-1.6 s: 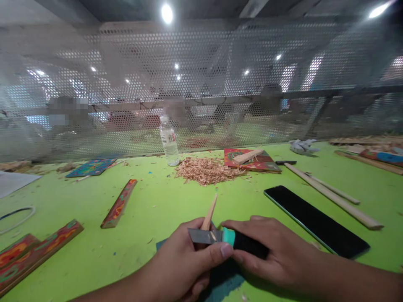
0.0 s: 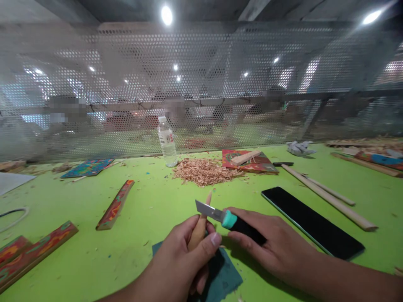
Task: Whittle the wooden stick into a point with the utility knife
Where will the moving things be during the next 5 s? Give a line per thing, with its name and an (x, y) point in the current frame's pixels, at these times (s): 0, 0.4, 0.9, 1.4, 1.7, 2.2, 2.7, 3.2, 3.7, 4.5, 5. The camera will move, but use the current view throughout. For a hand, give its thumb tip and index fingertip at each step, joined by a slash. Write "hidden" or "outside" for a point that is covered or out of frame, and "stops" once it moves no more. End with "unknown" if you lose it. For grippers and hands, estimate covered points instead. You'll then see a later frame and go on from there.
tapered wooden stick: (199, 230) (204, 227) (205, 225) (200, 232) (202, 232) (199, 240) (198, 239) (200, 232) (202, 224) (199, 235) (200, 231)
black and teal utility knife: (229, 220) (228, 240) (230, 234) (237, 210) (243, 205) (231, 233) (230, 233) (236, 216) (226, 234) (224, 228) (227, 218)
left hand: (225, 231)/(216, 243) (232, 241)/(220, 258) (233, 229)/(215, 269) (227, 227)/(209, 253) (227, 234)/(213, 251) (231, 238)/(218, 247) (229, 230)/(211, 262) (225, 230)/(212, 249) (229, 242)/(226, 251) (226, 228)/(215, 251) (224, 221)/(215, 246)
right hand: (228, 235)/(222, 228) (228, 259)/(221, 243) (228, 252)/(220, 225) (234, 224)/(228, 205) (244, 213)/(223, 215) (233, 248)/(223, 239) (232, 251)/(220, 222) (238, 231)/(227, 208) (222, 250)/(231, 252) (219, 241)/(221, 237) (226, 231)/(222, 208)

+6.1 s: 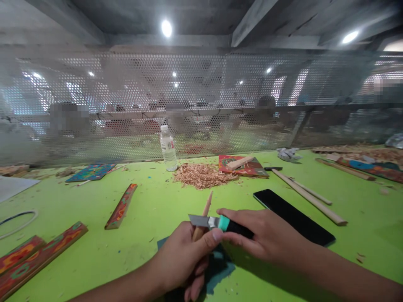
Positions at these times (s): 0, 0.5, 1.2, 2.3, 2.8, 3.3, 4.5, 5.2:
tapered wooden stick: (198, 232) (198, 234) (198, 224) (201, 226) (204, 234) (203, 232) (203, 230) (202, 218)
black and teal utility knife: (224, 223) (222, 227) (230, 198) (234, 200) (226, 227) (225, 224) (226, 221) (234, 204)
left hand: (223, 228)/(208, 260) (225, 226)/(216, 255) (217, 216)/(205, 252) (219, 224)/(207, 242) (223, 229)/(218, 250) (222, 223)/(215, 249) (223, 219)/(218, 242) (211, 216)/(210, 253)
right hand: (223, 237)/(214, 218) (222, 242)/(214, 216) (228, 211)/(226, 193) (234, 207)/(230, 200) (226, 236)/(228, 237) (224, 237)/(218, 224) (226, 232)/(221, 218) (236, 214)/(229, 200)

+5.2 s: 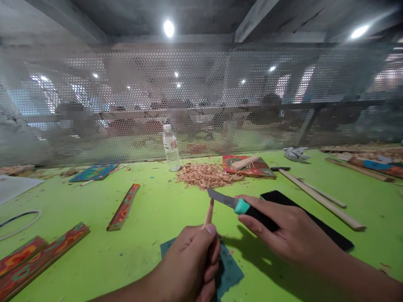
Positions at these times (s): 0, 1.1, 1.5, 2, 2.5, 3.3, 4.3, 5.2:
tapered wooden stick: (207, 221) (202, 243) (206, 245) (206, 235) (205, 242) (206, 240) (206, 231) (204, 239)
black and teal utility knife: (242, 206) (241, 211) (239, 214) (234, 226) (233, 234) (233, 229) (248, 198) (235, 230)
left hand: (218, 220)/(216, 259) (202, 217)/(215, 241) (213, 215)/(216, 240) (233, 232)/(221, 242) (241, 235)/(225, 257) (234, 237)/(227, 247) (227, 224)/(212, 249) (229, 229)/(220, 262)
right hand: (244, 218)/(235, 202) (242, 220)/(234, 208) (239, 222)/(231, 211) (234, 238)/(228, 229) (236, 248)/(225, 223) (236, 244)/(226, 225) (248, 213)/(242, 196) (239, 244)/(228, 219)

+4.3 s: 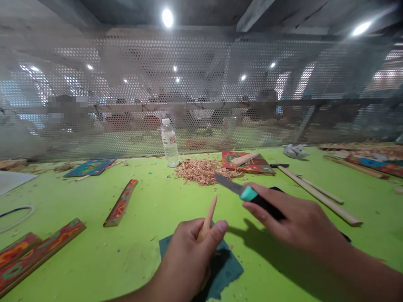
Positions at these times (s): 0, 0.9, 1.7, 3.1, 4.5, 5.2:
tapered wooden stick: (205, 227) (204, 235) (204, 227) (203, 223) (207, 236) (206, 234)
black and teal utility knife: (249, 195) (235, 226) (252, 192) (244, 205) (241, 211) (236, 219)
left hand: (227, 220)/(211, 245) (229, 225)/(219, 257) (225, 221)/(215, 252) (217, 215)/(218, 250) (231, 233)/(225, 247) (237, 238)/(224, 245)
right hand: (249, 209)/(242, 192) (239, 240)/(228, 215) (252, 202)/(246, 188) (246, 213)/(237, 202) (242, 220)/(233, 210) (233, 231)/(234, 232)

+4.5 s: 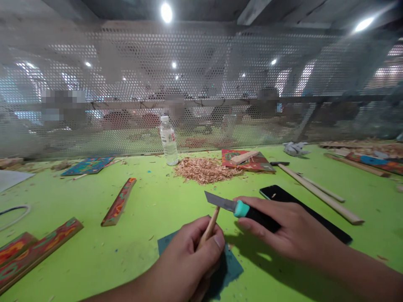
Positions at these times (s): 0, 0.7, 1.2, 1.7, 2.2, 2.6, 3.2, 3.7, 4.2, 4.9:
tapered wooden stick: (207, 235) (205, 233) (204, 235) (203, 228) (202, 235) (203, 227) (206, 236) (205, 229) (207, 228) (209, 233)
black and teal utility knife: (241, 210) (235, 218) (230, 229) (233, 213) (228, 227) (238, 208) (230, 229) (231, 214) (239, 207) (240, 208)
left hand: (231, 233)/(224, 246) (236, 238)/(223, 244) (231, 225)/(225, 246) (231, 224)/(214, 242) (236, 228)/(214, 250) (227, 221)/(214, 244) (229, 226)/(229, 245) (226, 218)/(218, 243) (224, 223)/(220, 232) (236, 239)/(218, 237)
right hand: (241, 219)/(233, 209) (233, 230)/(234, 231) (228, 243)/(223, 231) (235, 225)/(230, 214) (227, 243)/(220, 226) (238, 223)/(231, 202) (226, 242)/(223, 236) (232, 228)/(226, 210) (236, 211)/(234, 229) (234, 217)/(238, 225)

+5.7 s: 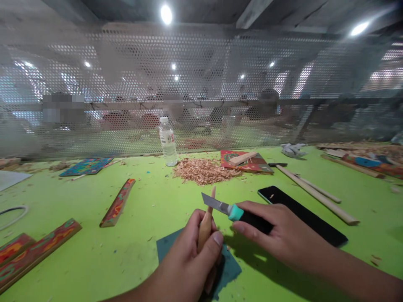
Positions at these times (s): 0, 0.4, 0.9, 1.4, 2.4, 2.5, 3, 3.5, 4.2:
tapered wooden stick: (205, 229) (206, 235) (205, 230) (203, 229) (202, 236) (203, 239) (205, 228) (206, 231) (202, 228)
black and teal utility knife: (236, 213) (232, 228) (230, 223) (232, 218) (231, 227) (232, 230) (236, 212) (233, 220) (230, 221)
left hand: (228, 229)/(221, 233) (225, 226)/(226, 232) (223, 222)/(220, 236) (227, 225)/(220, 236) (233, 228)/(221, 241) (236, 232)/(223, 244) (227, 218)/(213, 250) (231, 229)/(224, 244) (224, 217)/(211, 245)
right hand: (231, 222)/(231, 226) (231, 245)/(221, 220) (231, 236)/(222, 209) (234, 230)/(224, 211) (233, 238)/(221, 218) (232, 242)/(221, 220) (238, 228)/(228, 203) (235, 233)/(224, 213) (232, 235)/(225, 208)

